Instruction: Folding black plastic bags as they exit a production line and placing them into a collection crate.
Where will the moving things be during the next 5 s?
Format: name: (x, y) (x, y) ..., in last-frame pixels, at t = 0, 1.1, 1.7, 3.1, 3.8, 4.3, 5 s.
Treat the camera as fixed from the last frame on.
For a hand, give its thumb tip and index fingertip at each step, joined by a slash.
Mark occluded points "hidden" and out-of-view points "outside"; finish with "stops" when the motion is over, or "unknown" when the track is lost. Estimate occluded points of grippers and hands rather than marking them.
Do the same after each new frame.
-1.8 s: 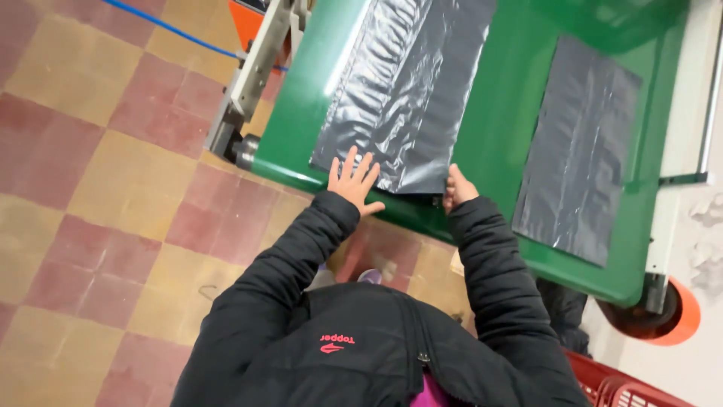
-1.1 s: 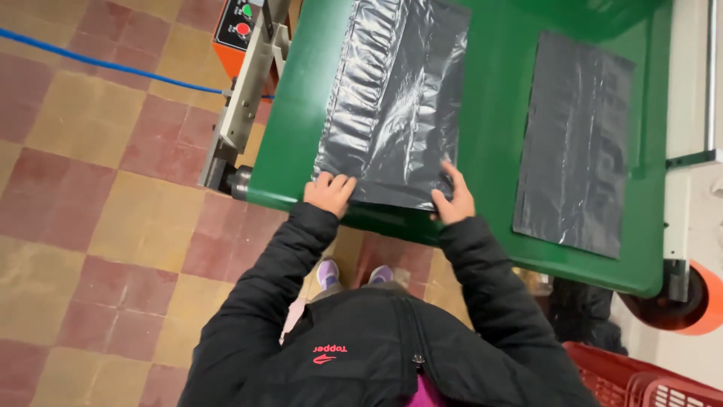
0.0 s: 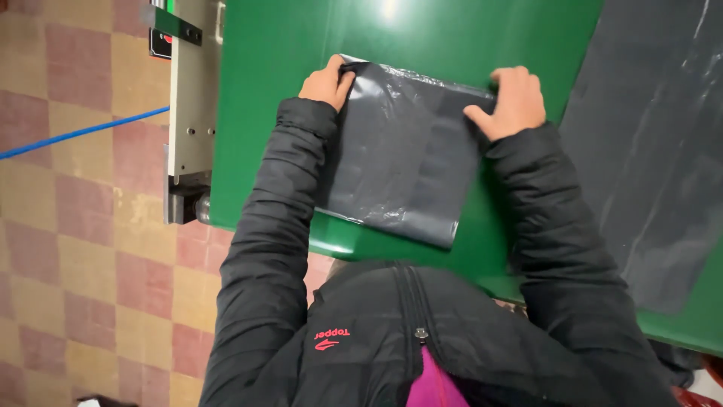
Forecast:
black plastic bag: (401, 153) (401, 184) (392, 175) (340, 174) stops
black plastic bag: (655, 147) (655, 147) (655, 147) (586, 214) (589, 174) (576, 207) (546, 113)
left hand: (352, 74)/(342, 66) (316, 160)/(331, 148) (375, 223)/(367, 178) (392, 213)/(385, 195) (530, 255)/(539, 212) (510, 269)/(509, 261) (494, 67)/(491, 53)
right hand: (470, 107)/(496, 78) (432, 250)/(427, 249) (382, 208)/(411, 167) (619, 240)/(646, 234) (630, 215)/(667, 200) (697, 214)/(626, 200) (623, 111)/(611, 103)

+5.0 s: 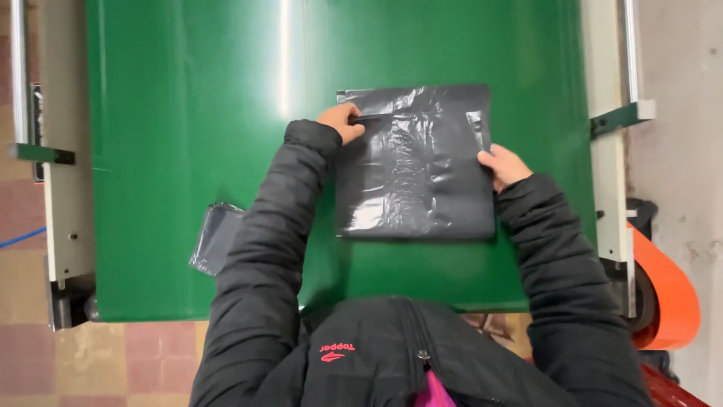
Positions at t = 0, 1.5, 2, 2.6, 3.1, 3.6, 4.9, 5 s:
black plastic bag: (218, 237) (218, 237) (218, 237) (218, 237) (218, 237) (218, 237) (245, 299) (278, 307)
black plastic bag: (415, 163) (424, 144) (422, 198) (431, 237) (443, 233) (409, 248) (233, 289) (273, 309)
left hand: (361, 127)/(357, 115) (384, 128)/(415, 117) (332, 169)/(347, 158) (390, 282)/(389, 274) (418, 221)/(403, 215) (375, 260)/(371, 251) (227, 277)/(225, 261) (260, 304)/(262, 295)
right hand: (479, 152)/(470, 146) (481, 106)/(481, 96) (473, 223)/(471, 222) (398, 280)/(390, 261) (456, 256)/(442, 237) (434, 253)/(439, 236) (249, 294)/(272, 251) (280, 314)/(304, 265)

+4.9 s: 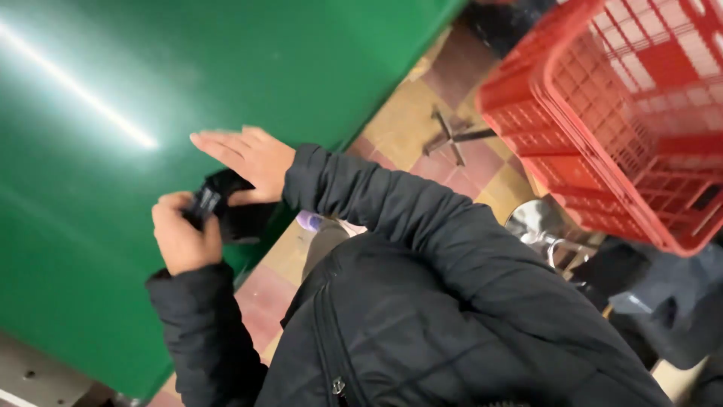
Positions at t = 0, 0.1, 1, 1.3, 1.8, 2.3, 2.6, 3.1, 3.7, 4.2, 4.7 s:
black plastic bag: (237, 213) (267, 191) (487, 129) (495, 138) hidden hidden hidden hidden hidden hidden hidden
black plastic bag: (210, 203) (258, 188) (492, 127) (495, 135) hidden hidden hidden hidden hidden hidden hidden
left hand: (204, 208)/(184, 194) (246, 197)/(236, 182) (341, 192)/(327, 201) (302, 216)/(301, 220) (219, 280)/(219, 285) outside outside outside (155, 278)/(62, 275) (176, 346)/(102, 309) (186, 301)/(149, 285)
right hand: (230, 198)/(199, 129) (272, 191)/(250, 130) (507, 135)/(510, 134) (525, 145)/(524, 163) (500, 108)/(495, 105) (295, 158)/(290, 157) (288, 153)/(283, 152) (272, 185)/(268, 184) (154, 235)/(151, 254) (124, 241)/(85, 211) (178, 305)/(130, 276)

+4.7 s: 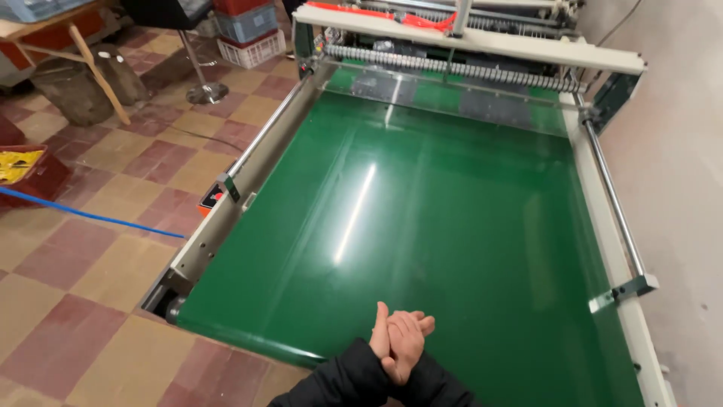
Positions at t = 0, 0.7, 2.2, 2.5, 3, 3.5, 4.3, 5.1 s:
left hand: (373, 363)/(395, 332) (405, 342)/(401, 293) outside/(416, 404) outside outside outside (415, 380)/(409, 371) (381, 346)/(426, 349)
right hand: (385, 355)/(385, 321) (409, 279)/(394, 266) (390, 332)/(384, 320) (373, 371)/(363, 357) outside/(369, 377) (389, 378)/(366, 382) (413, 341)/(379, 349) (374, 378)/(377, 326)

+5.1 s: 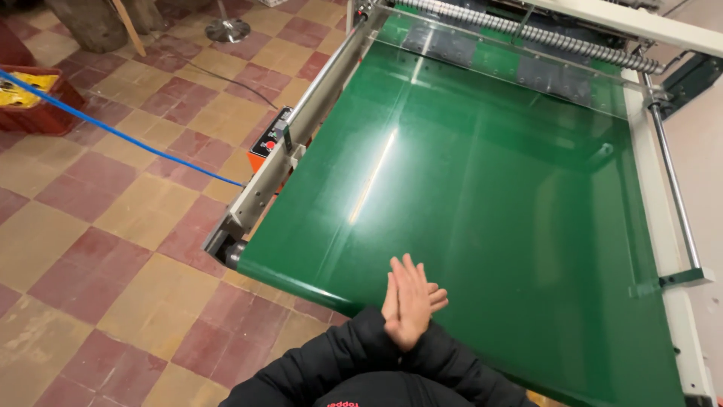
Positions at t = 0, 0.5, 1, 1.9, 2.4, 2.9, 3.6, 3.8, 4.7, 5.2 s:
black plastic bag: (555, 78) (555, 78) (555, 78) (555, 78) (555, 78) (555, 78) (555, 78) (555, 78) (555, 78) (693, 217)
left hand: (391, 274)/(436, 283) (406, 303)/(432, 289) (388, 280)/(437, 294) (410, 300)/(442, 300) (428, 339)/(435, 290) (432, 317)/(424, 277) (376, 310)/(374, 312) (381, 318)/(370, 330) (480, 377)/(482, 349) (492, 373)/(512, 328)
right hand: (393, 314)/(398, 263) (392, 325)/(394, 281) (392, 319)/(400, 274) (435, 284)/(422, 283) (431, 290)/(397, 291) (420, 295)/(379, 290) (480, 333)/(465, 327) (483, 328)/(473, 322) (568, 369)/(591, 367) (592, 379)/(632, 389)

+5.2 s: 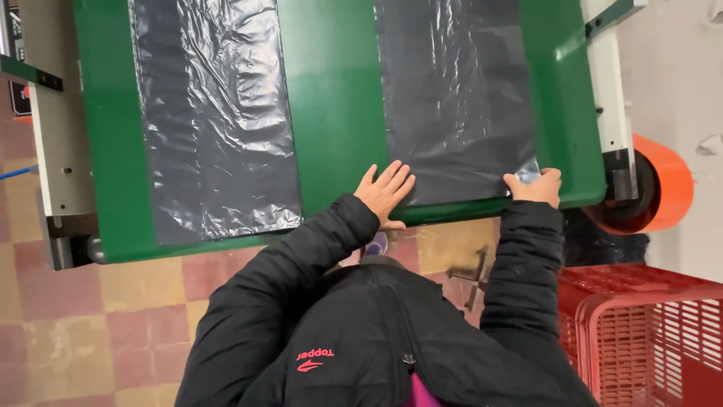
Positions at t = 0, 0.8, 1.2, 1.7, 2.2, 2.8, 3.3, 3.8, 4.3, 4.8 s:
black plastic bag: (458, 96) (408, 163) (413, 124) (411, 107) (401, 121) (407, 135) (438, 138) (425, 155) (375, 210) (375, 210)
black plastic bag: (217, 115) (217, 115) (217, 115) (217, 115) (217, 115) (217, 115) (217, 115) (217, 115) (27, 230) outside
left hand: (401, 228)/(410, 176) (378, 230)/(381, 217) (356, 73)/(342, 58) (349, 61)/(335, 59) (318, 87)/(365, 89) (349, 170)/(352, 153) (412, 134)/(407, 147) (392, 151)/(376, 135) (232, 257)/(205, 225) (219, 269)/(200, 243)
right hand: (509, 177)/(548, 170) (557, 224)/(548, 202) (486, 84)/(501, 84) (453, 74)/(465, 45) (452, 112)/(450, 109) (439, 172)/(435, 163) (427, 196)/(415, 184) (462, 186)/(467, 185) (261, 257)/(256, 210) (258, 252)/(252, 216)

